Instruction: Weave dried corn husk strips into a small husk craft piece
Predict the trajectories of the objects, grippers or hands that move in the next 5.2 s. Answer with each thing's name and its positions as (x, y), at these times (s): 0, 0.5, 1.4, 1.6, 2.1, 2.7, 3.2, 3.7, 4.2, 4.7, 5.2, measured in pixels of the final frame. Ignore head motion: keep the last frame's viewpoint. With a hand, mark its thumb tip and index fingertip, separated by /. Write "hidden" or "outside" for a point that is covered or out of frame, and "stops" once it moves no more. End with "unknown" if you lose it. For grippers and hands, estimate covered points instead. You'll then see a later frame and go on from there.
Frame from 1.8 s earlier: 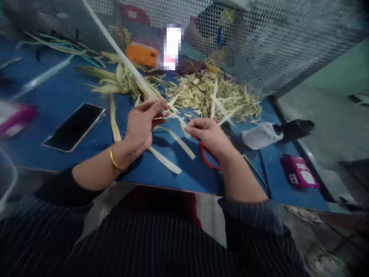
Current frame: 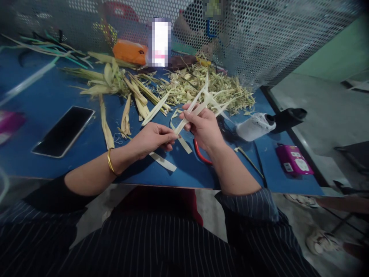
bundle of corn husk strips: (188, 115) (187, 117) (176, 106) (177, 109) (183, 113) (187, 121) (110, 55) (95, 52) (171, 110) (181, 107) (187, 106)
pale corn husk strip: (184, 143) (184, 143) (181, 117) (181, 117) (185, 118) hidden hidden hidden hidden hidden hidden
pale corn husk strip: (162, 161) (162, 161) (162, 161) (162, 161) (162, 161) (162, 161) (155, 156) (171, 130) (181, 118) (188, 110) hidden
left hand: (183, 137)/(178, 142) (182, 136)/(176, 142) (177, 126)/(176, 131) (178, 128)/(178, 133) (181, 135)/(180, 139) (178, 135)/(178, 144) (127, 82)/(134, 85) (113, 77)/(126, 83) (172, 127)/(177, 130) (175, 130)/(172, 137) (173, 131)/(172, 139)
right hand: (183, 108)/(184, 110) (215, 87)/(204, 92) (178, 115)/(186, 122) (178, 116)/(185, 122) (172, 120)/(174, 125) (183, 110)/(187, 121) (154, 156)/(159, 149) (170, 125)/(174, 125) (178, 114)/(183, 119) (178, 115)/(185, 120) (170, 122)/(172, 125)

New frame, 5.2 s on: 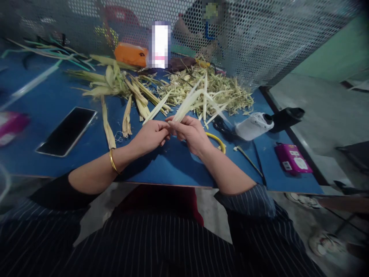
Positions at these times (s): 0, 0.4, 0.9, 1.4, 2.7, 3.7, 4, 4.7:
bundle of corn husk strips: (186, 105) (187, 116) (183, 112) (196, 105) (182, 111) hidden hidden hidden
left hand: (173, 131)/(172, 138) (174, 130)/(175, 137) (165, 124)/(164, 130) (188, 102)/(189, 111) (182, 104)/(183, 110) (183, 109)/(185, 119) (183, 109)/(184, 120) (184, 115)/(186, 123)
right hand: (169, 122)/(171, 124) (196, 100)/(201, 111) (200, 98)/(201, 105) (189, 104)/(189, 109) (234, 113)/(230, 114) (231, 120)/(229, 121) (230, 121)/(228, 123) (209, 138)/(204, 135)

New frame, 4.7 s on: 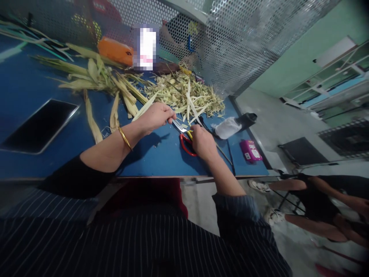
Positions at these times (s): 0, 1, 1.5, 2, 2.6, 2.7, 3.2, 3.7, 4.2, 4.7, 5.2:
bundle of corn husk strips: hidden hidden (146, 138) (156, 140) (147, 132) (147, 131) (136, 121) (136, 118) (135, 120) (135, 121) (139, 124)
white thread spool: (228, 128) (228, 128) (221, 127) (214, 123) (224, 119) (227, 122) (229, 122) stops
scissors with red and yellow handles: (187, 138) (187, 138) (187, 138) (187, 138) (187, 138) (187, 138) (187, 138) (188, 139) (208, 148) (198, 135) (193, 149)
left hand: (173, 114)/(175, 121) (173, 116)/(176, 122) (175, 121)/(177, 125) (175, 124)/(174, 124) (167, 113)/(168, 115) (166, 111)/(167, 112) (158, 99)/(157, 101) (157, 99)/(156, 99) (157, 97)/(158, 101) (160, 100)/(158, 102) (166, 104)/(165, 107)
right hand: (193, 135)/(189, 133) (213, 128)/(210, 127) (193, 129)/(190, 131) (176, 146)/(176, 143) (226, 123)/(226, 109) (229, 126)/(226, 112) (231, 125)/(236, 112) (195, 149)/(193, 133) (214, 145)/(200, 142) (195, 126)/(190, 132) (184, 134)/(184, 129)

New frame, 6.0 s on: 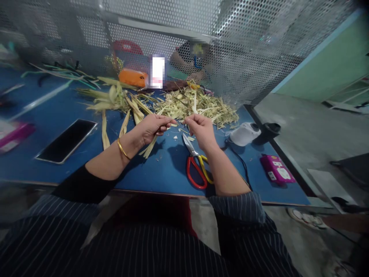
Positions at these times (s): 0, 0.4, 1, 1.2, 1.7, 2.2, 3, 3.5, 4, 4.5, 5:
bundle of corn husk strips: (152, 143) (157, 134) (157, 129) (159, 129) (155, 124) (163, 131) (163, 130) (158, 129) (159, 133) (159, 131) (155, 127)
left hand: (173, 121)/(175, 125) (174, 123)/(175, 129) (170, 122)/(172, 128) (170, 128)/(171, 134) (169, 114)/(170, 120) (174, 123)/(175, 129) (175, 124)/(175, 129) (169, 119)/(170, 124) (173, 136)/(173, 141) (166, 113)/(168, 119) (171, 123)/(171, 127)
right hand: (186, 119)/(185, 124) (189, 117)/(190, 122) (195, 113)/(196, 120) (194, 114)/(194, 122) (178, 130)/(178, 136) (184, 121)/(185, 128) (182, 124)/(184, 130) (172, 129)/(172, 137) (187, 119)/(188, 126) (173, 131)/(175, 138) (172, 129)/(175, 139)

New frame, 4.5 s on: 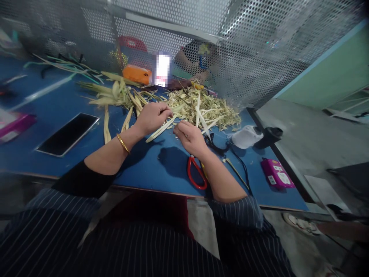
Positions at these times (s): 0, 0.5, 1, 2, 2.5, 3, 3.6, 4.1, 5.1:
bundle of corn husk strips: (161, 129) (158, 125) (165, 129) (153, 137) (161, 138) (165, 140) (162, 139) (163, 141) (160, 158)
left hand: (170, 112)/(171, 117) (174, 122)/(174, 126) (178, 126)/(178, 133) (174, 121)/(175, 124) unknown
right hand: (176, 130)/(178, 138) (176, 128)/(178, 138) (188, 120)/(191, 125) (187, 122)/(185, 131) (175, 128)/(176, 130) (175, 128)/(174, 130) (185, 121)/(188, 125) (183, 119)/(183, 126) (175, 130)/(180, 137)

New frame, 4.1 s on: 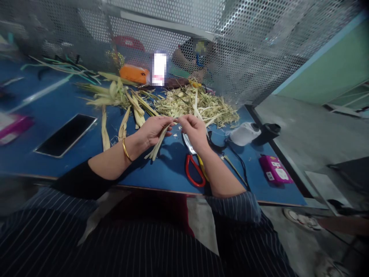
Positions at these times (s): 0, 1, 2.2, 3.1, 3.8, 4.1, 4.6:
bundle of corn husk strips: (161, 139) (157, 157) (151, 160) stops
left hand: (176, 120)/(175, 122) (176, 136)/(175, 135) (169, 135)/(169, 137) (171, 144)/(170, 146) (173, 142)/(169, 146) (171, 139)/(167, 143) (169, 138)/(169, 141)
right hand: (179, 117)/(180, 124) (171, 129)/(177, 136) (173, 143)/(169, 140) (172, 136)/(176, 140) (174, 127)/(174, 122) (167, 139)/(167, 139) (170, 136)/(172, 138)

